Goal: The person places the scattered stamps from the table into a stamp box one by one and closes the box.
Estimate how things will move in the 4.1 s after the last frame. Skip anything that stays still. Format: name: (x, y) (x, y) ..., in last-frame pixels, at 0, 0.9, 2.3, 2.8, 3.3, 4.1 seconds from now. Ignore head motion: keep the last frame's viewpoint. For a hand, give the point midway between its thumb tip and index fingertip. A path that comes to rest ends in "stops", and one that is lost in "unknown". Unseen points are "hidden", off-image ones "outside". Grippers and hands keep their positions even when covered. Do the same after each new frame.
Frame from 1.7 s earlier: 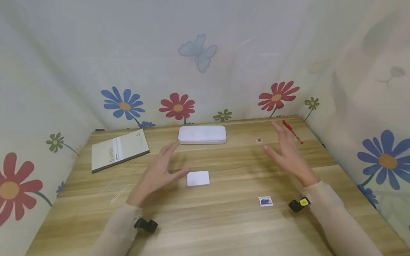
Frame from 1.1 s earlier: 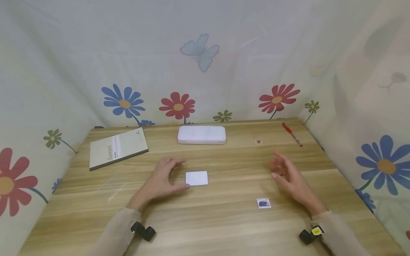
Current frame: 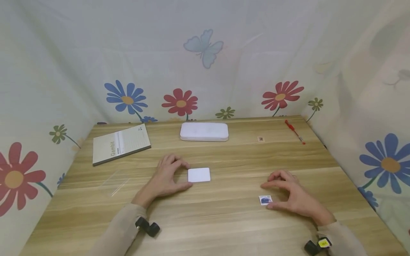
white stamp with blue picture: (265, 201) (265, 196) (247, 159) (229, 155) (215, 154) (196, 172)
right hand: (259, 194) (260, 194) (244, 156) (226, 152) (212, 152) (193, 167)

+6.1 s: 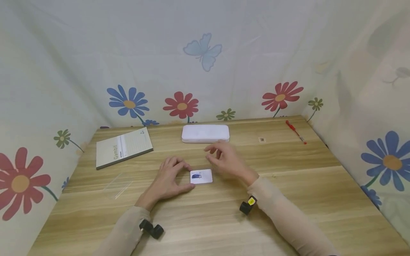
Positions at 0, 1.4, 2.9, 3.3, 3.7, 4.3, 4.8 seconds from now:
right hand: (202, 153) (258, 123) (258, 140) (258, 141) (259, 139) (262, 133) (255, 131)

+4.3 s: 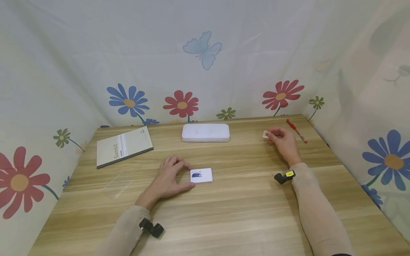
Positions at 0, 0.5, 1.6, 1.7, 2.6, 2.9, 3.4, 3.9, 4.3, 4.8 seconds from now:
small tan stamp: (266, 134) (259, 132) (235, 139) (231, 142) (209, 172) stops
right hand: (262, 132) (256, 130) (232, 137) (228, 140) (206, 169) (205, 171) (204, 171) (205, 172) (204, 171) (203, 164)

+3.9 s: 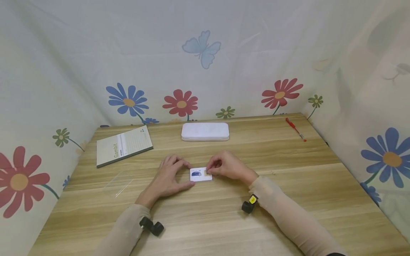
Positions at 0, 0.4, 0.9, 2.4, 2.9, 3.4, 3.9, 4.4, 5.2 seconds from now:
left hand: (189, 174) (189, 174) (190, 174) (185, 165) (156, 160) (128, 170) (120, 178) (119, 182) (121, 183)

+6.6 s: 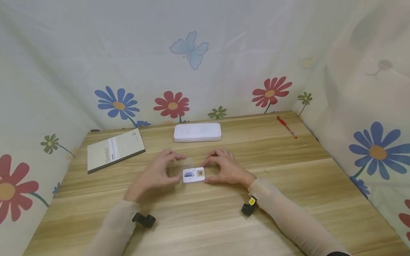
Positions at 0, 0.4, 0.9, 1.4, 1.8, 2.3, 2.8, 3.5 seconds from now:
clear plastic box lid: (180, 169) (189, 172) (192, 173) stops
left hand: (180, 167) (187, 172) (190, 174) (191, 174) (192, 174) (192, 174) (192, 174) (183, 174)

